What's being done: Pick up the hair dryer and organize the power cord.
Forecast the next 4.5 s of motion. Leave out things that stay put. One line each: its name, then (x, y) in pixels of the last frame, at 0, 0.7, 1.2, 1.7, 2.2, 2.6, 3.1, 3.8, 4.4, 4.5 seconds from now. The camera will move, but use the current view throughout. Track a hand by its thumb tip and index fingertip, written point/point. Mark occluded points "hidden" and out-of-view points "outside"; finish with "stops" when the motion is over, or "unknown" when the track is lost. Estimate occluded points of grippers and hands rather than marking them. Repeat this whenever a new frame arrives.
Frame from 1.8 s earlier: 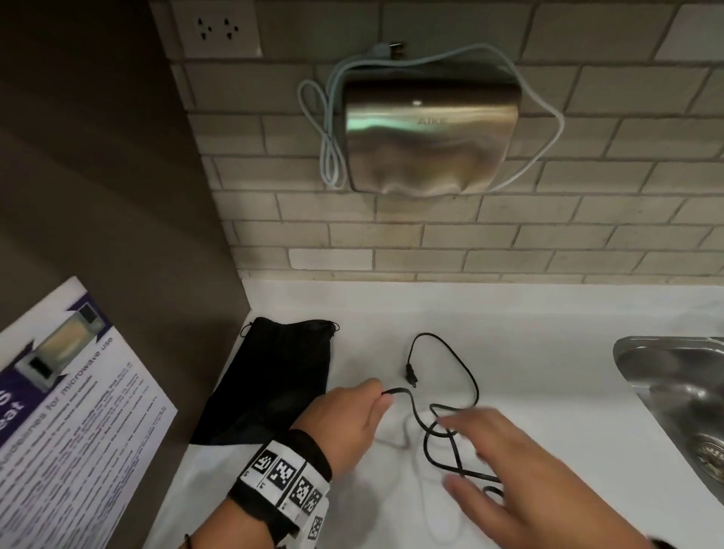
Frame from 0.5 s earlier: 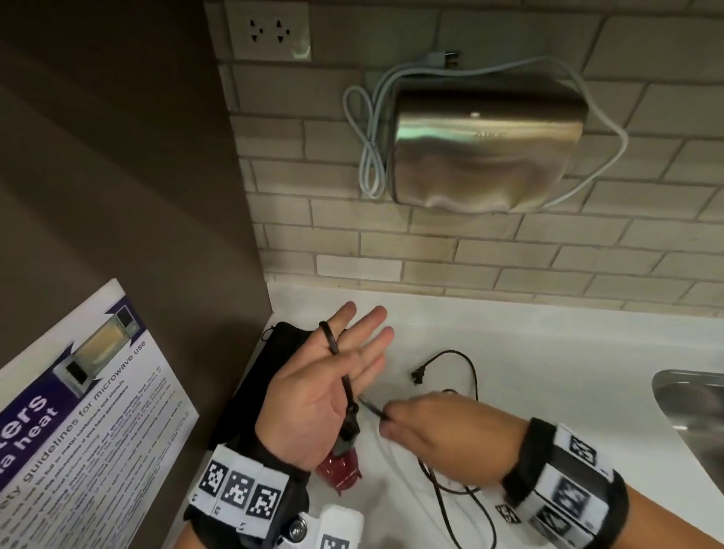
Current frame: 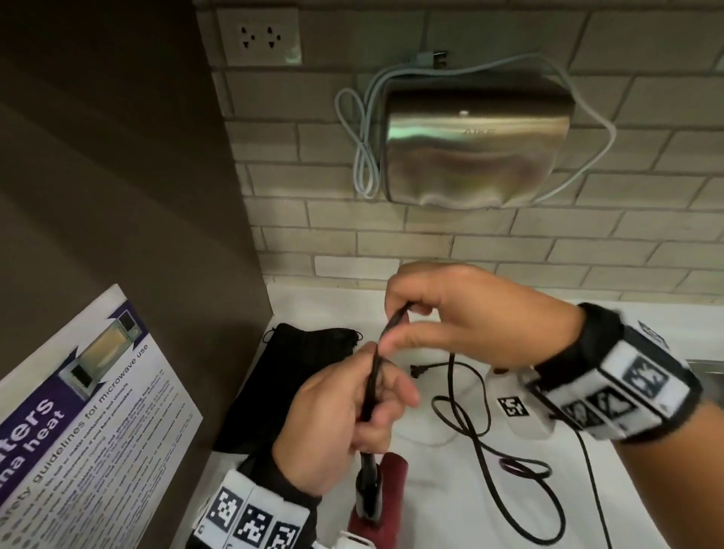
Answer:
red hair dryer with black cord: (378, 496) (352, 477) (372, 469) (360, 455) (427, 500) (361, 427) (382, 463) (319, 374) (444, 479) (414, 446)
left hand: (373, 345)/(410, 403) (355, 347)/(382, 337) (370, 326)/(387, 345) (381, 335)/(401, 353) (406, 327)/(411, 363) (335, 289)/(364, 294) (403, 333)/(400, 382) (387, 323)/(403, 346) (383, 320)/(397, 338) (375, 317)/(390, 332)
right hand: (380, 337)/(397, 329) (377, 408)/(383, 418) (381, 328)/(395, 354) (385, 401)/(390, 409) (404, 334)/(398, 336) (387, 389)/(403, 393) (405, 322)/(416, 323) (406, 379)/(411, 383) (406, 371)/(403, 377) (406, 379)/(408, 389)

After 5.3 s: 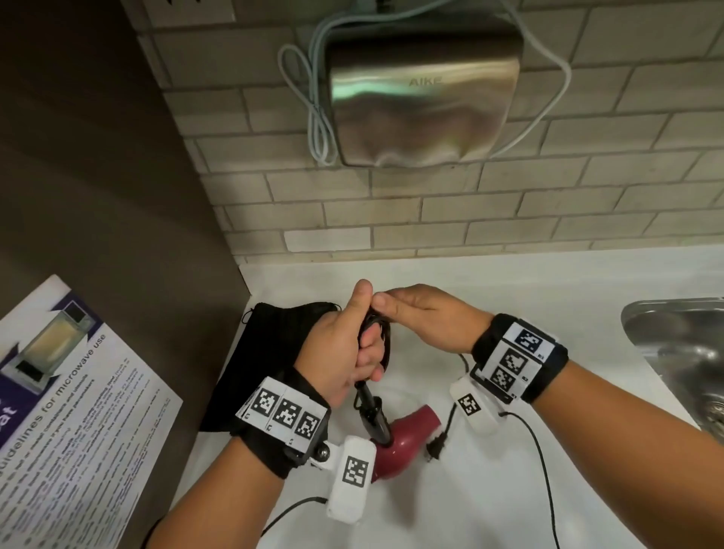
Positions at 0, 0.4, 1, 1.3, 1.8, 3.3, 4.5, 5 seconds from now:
red hair dryer with black cord: (396, 441) (380, 416) (351, 428) (361, 462) (355, 429) (356, 439) (362, 454) (363, 430)
left hand: (362, 279)/(365, 343) (352, 292)/(362, 297) (361, 302)/(374, 366) (371, 311)/(363, 383) (366, 317)/(371, 365) (342, 335)/(355, 349) (327, 324)/(350, 330) (332, 320)/(348, 333)
right hand: (370, 302)/(366, 326) (376, 356)/(379, 366) (369, 385)/(351, 303) (366, 385)/(354, 359) (371, 358)/(373, 344) (411, 329)/(416, 337) (361, 344)/(366, 307) (369, 358)/(355, 344)

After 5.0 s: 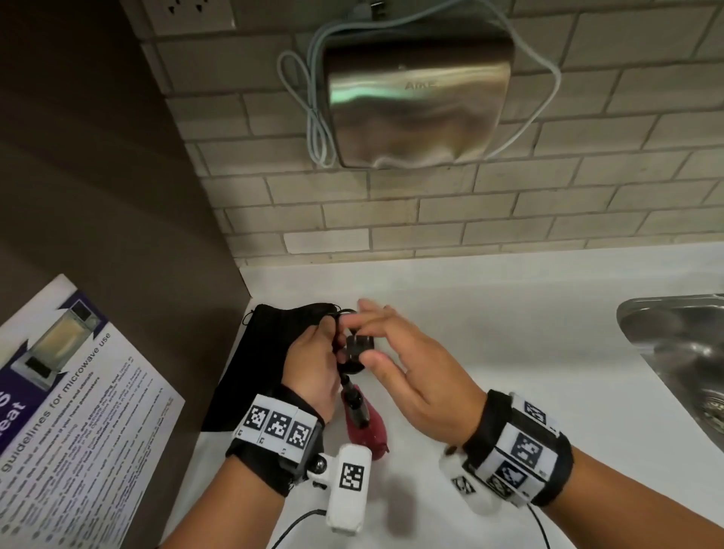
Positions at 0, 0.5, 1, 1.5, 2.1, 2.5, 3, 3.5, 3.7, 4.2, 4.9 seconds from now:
red hair dryer with black cord: (364, 423) (360, 402) (354, 423) (380, 432) (359, 417) (366, 446) (371, 410) (369, 421) (375, 402) (378, 442) (376, 437)
left hand: (332, 317)/(348, 330) (321, 298)/(345, 300) (335, 303)/(395, 324) (347, 309)/(379, 334) (356, 346)/(375, 339) (363, 340)/(372, 325) (347, 305)/(362, 300) (367, 334)/(356, 274) (369, 325)/(376, 284) (364, 322)/(371, 312) (356, 321)/(363, 325)
right hand: (369, 352)/(355, 339) (384, 373)/(373, 365) (362, 326)/(358, 307) (382, 341)/(375, 341) (383, 315)/(390, 332) (389, 310)/(387, 324) (385, 318)/(364, 328) (375, 318)/(365, 329) (377, 302)/(360, 318) (378, 312)/(377, 325) (374, 340)/(383, 354)

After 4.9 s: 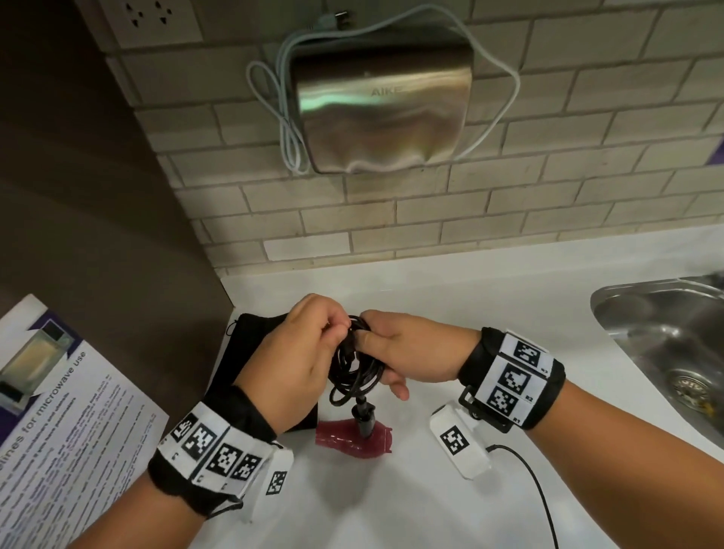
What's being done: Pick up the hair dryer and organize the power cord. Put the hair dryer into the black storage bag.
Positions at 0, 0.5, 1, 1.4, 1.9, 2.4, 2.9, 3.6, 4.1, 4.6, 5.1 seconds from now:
red hair dryer with black cord: (358, 436) (362, 437) (360, 459) (365, 468) (387, 439) (377, 422) (381, 424) (357, 408) stops
black drawstring storage bag: (246, 351) (246, 351) (246, 351) (246, 351) (246, 351) (246, 351) (246, 351) (246, 351) (240, 358) (232, 370) (220, 387)
left hand: (335, 324)/(342, 327) (278, 291)/(291, 297) (320, 286)/(326, 295) (365, 292)/(358, 296) (401, 468)/(390, 434) (362, 429)/(370, 405) (377, 440)/(378, 401) (264, 330)/(261, 340) unknown
right hand: (354, 342)/(364, 354) (352, 355)/(360, 358) (350, 348)/(357, 356) (365, 328)/(370, 350) (422, 325)/(424, 339) (396, 397)/(405, 387) (406, 372)/(424, 393) (432, 418)/(438, 431) unknown

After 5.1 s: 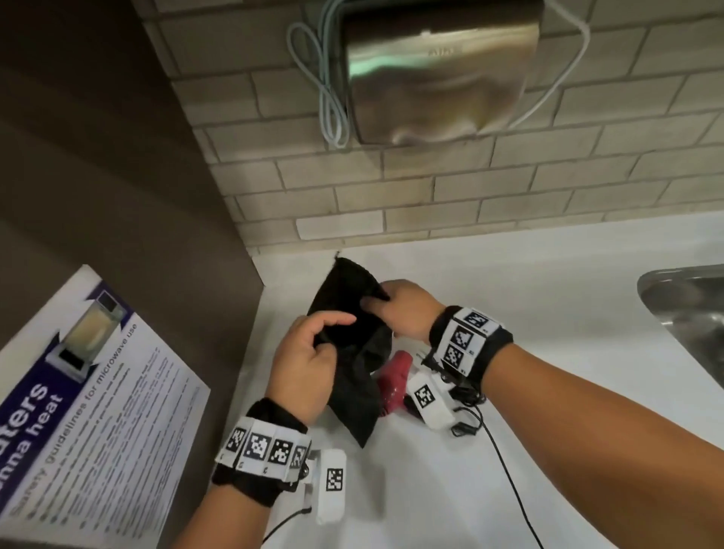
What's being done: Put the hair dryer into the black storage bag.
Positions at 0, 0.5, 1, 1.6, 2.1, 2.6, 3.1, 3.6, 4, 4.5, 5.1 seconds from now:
red hair dryer with black cord: (395, 383) (395, 383) (404, 380) (422, 316) (397, 350) hidden hidden hidden hidden hidden hidden
black drawstring storage bag: (353, 349) (343, 416) (344, 416) (324, 383) (381, 332) (449, 340) (400, 361) (333, 352) (314, 342) (272, 323) (255, 278)
left hand: (324, 353)/(350, 315) (298, 380)/(294, 309) (309, 405)/(304, 333) (323, 360)/(324, 309) (356, 343)/(382, 275) (402, 389)/(439, 315) (355, 329)/(389, 276) (332, 314)/(366, 281) (367, 415)/(335, 347) (281, 331)/(291, 338) (257, 313)/(244, 320)
right hand: (363, 304)/(375, 320) (413, 393)/(421, 350) (415, 421)/(424, 388) (430, 360)/(428, 357) (411, 388)/(423, 397) (407, 322)/(383, 341) (397, 340)/(391, 347) (395, 293)/(394, 294) (397, 271)/(383, 276) (374, 290)/(369, 294) (323, 295)/(331, 301)

